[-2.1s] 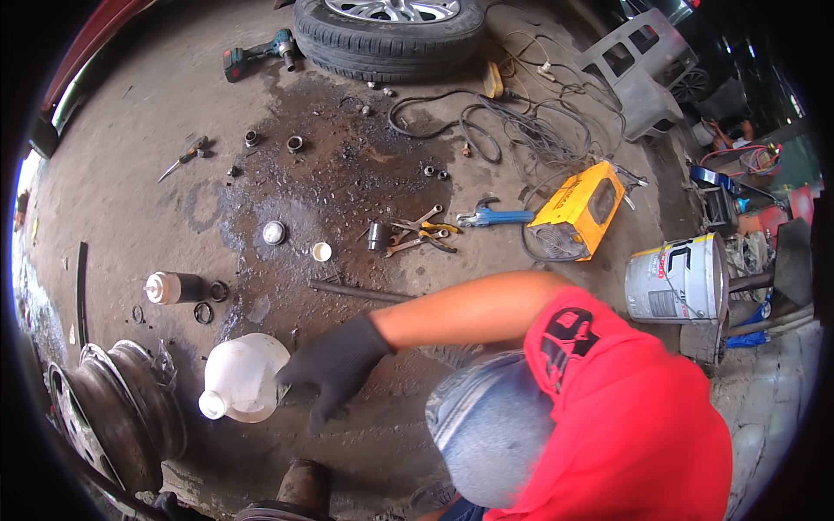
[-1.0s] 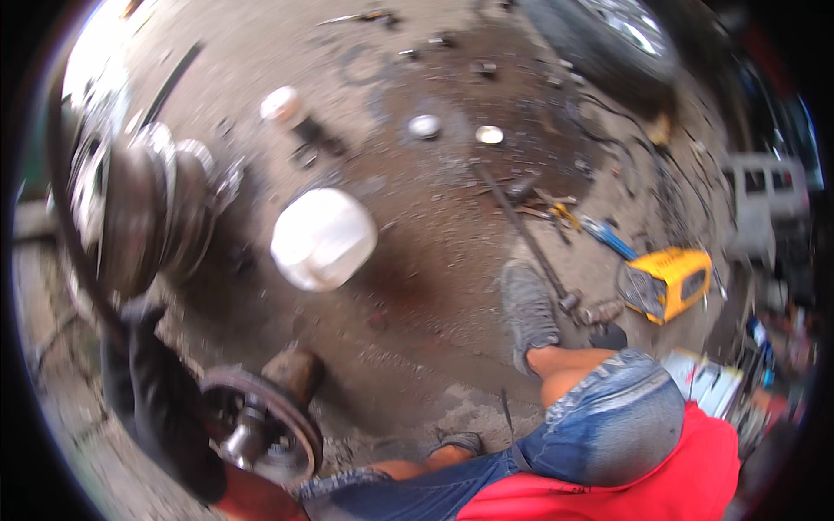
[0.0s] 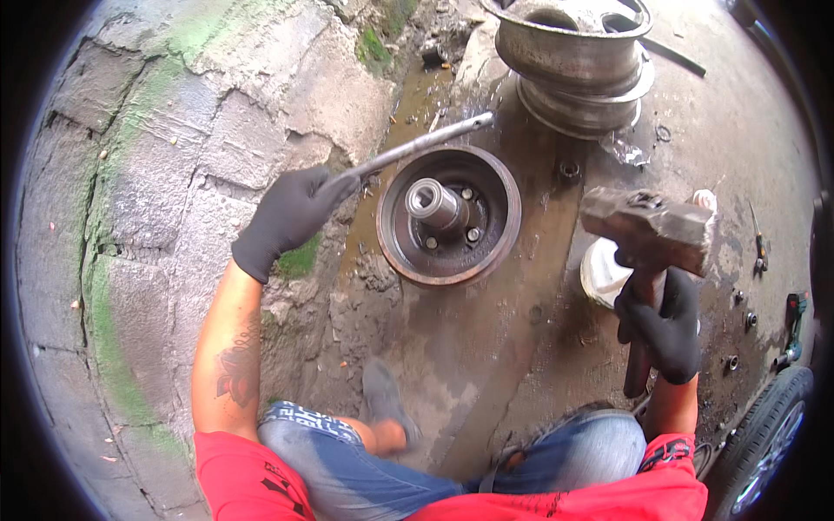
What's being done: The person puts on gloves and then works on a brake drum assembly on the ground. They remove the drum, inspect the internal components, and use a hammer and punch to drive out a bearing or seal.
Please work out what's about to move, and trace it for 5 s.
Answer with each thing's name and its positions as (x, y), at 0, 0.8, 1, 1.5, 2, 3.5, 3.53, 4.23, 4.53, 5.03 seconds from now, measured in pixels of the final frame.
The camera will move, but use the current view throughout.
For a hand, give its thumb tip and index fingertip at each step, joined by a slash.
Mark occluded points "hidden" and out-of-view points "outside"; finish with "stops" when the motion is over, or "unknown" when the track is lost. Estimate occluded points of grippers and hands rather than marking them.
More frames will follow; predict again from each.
short-handled sledge hammer: (649, 274) (453, 227) (451, 201) (469, 195) (469, 205) (479, 197) (480, 191) (457, 174) (460, 214) (454, 213)
long steel rod: (397, 154) (408, 204) (407, 200) (412, 199) (406, 201) (420, 210) (427, 209) (420, 199) (411, 202) (406, 202)
left hand: (355, 188)/(334, 203) (404, 213)/(399, 218) (401, 211)/(397, 214) (399, 215)/(391, 217) (397, 217)/(385, 221) (409, 226)/(393, 228) (410, 227)/(395, 229) (396, 221)/(383, 226) stops
right hand: (630, 309)/(628, 286) (420, 209)/(444, 217) (419, 196)/(445, 203) (429, 200)/(463, 203) (435, 203)/(461, 200) (436, 190)/(470, 197) (434, 183)/(473, 191) (403, 172)/(442, 180) (420, 204)/(459, 210) (416, 212)/(455, 215)

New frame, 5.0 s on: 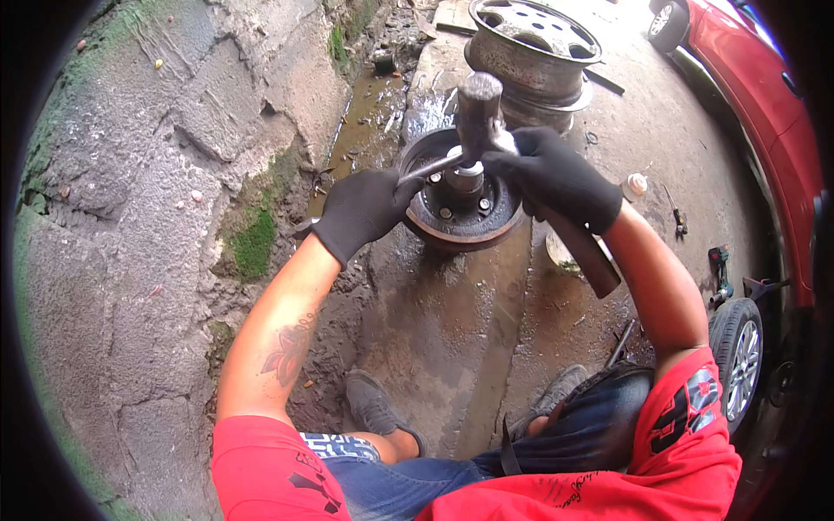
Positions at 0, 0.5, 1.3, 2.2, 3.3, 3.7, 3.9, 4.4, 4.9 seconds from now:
short-handled sledge hammer: (515, 164) (503, 172) (535, 158) (577, 251) outside (532, 137) (565, 30) (566, 45) (529, 136)
long steel rod: (424, 171) (420, 174) (406, 165) (428, 191) (442, 211) stops
left hand: (421, 186)/(390, 199) (418, 186)/(388, 198) (365, 194)/(354, 223) (427, 262)/(409, 295) (430, 260)/(415, 287) (429, 251)/(416, 278) (423, 262)/(410, 287) (433, 265)/(417, 290) (435, 254)/(420, 286)
right hand: (487, 159)/(505, 170) (477, 164)/(492, 172) (525, 157)/(533, 176) (575, 267)/(550, 258) (541, 8)/(543, 12) (509, 135)/(516, 146) (535, 32)/(531, 45) (539, 37)/(543, 64) (507, 123)/(513, 142)

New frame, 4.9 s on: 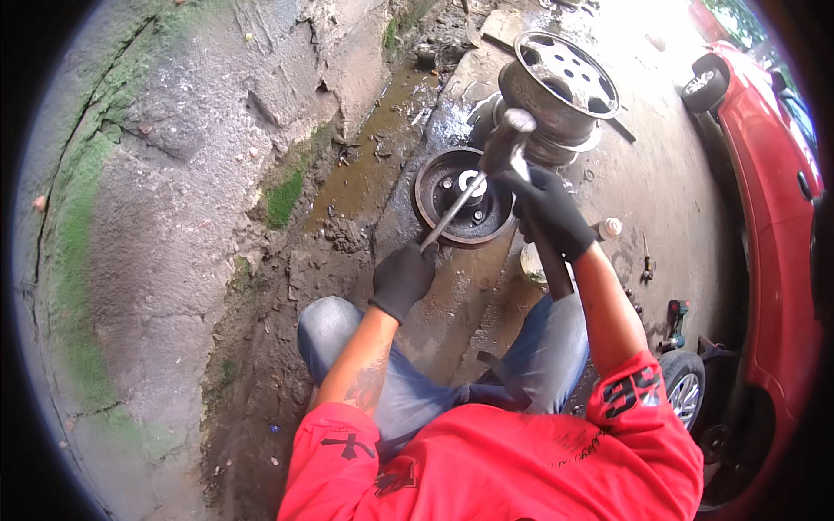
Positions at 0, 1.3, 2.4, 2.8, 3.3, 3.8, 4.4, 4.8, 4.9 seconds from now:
short-handled sledge hammer: (525, 182) (560, 149) (514, 177) (609, 89) (533, 200) (557, 220) stops
long steel rod: (451, 212) (453, 208) (459, 207) (455, 208) (426, 214) (426, 188) (445, 207) stops
left hand: (437, 242)/(419, 261) (432, 246)/(415, 261) (438, 246)/(421, 262) (438, 242)/(421, 259) (417, 242)/(400, 259) (414, 235)/(405, 257) (427, 256)/(416, 271) (418, 261)/(413, 261) (421, 259)/(412, 259)
right hand: (512, 171)/(514, 182) (540, 136)/(537, 155) (498, 161)/(509, 168) (595, 62)/(588, 95) (520, 187)/(522, 201) (559, 206)/(545, 202) (562, 218)/(544, 203) (568, 210)/(549, 192) (557, 214)/(543, 203)

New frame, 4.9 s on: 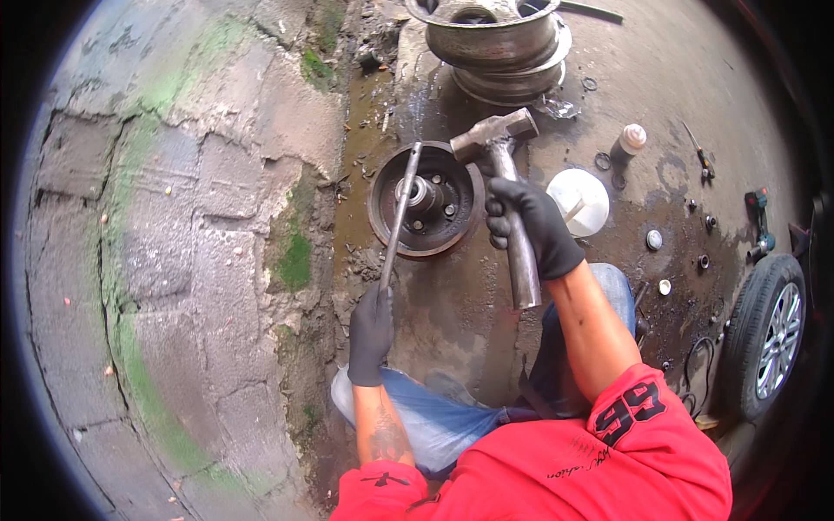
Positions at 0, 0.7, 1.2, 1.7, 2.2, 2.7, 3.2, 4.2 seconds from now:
short-handled sledge hammer: (507, 182) (454, 194) (444, 163) (434, 34) outside (437, 16) hidden outside
long steel rod: (396, 228) (407, 244) (415, 233) (409, 246) (402, 244) (387, 260) (408, 227) (409, 234)
left hand: (389, 290)/(389, 288) (399, 295)/(399, 305) (405, 285)/(409, 295) (401, 295)/(405, 308) (399, 296)/(401, 309) (388, 302)/(392, 317) (401, 271)/(403, 288) (413, 273)/(414, 290)
right hand: (491, 185)/(479, 175) (440, 222)/(451, 202) (425, 178)/(444, 178) (372, 76)/(403, 50) unknown

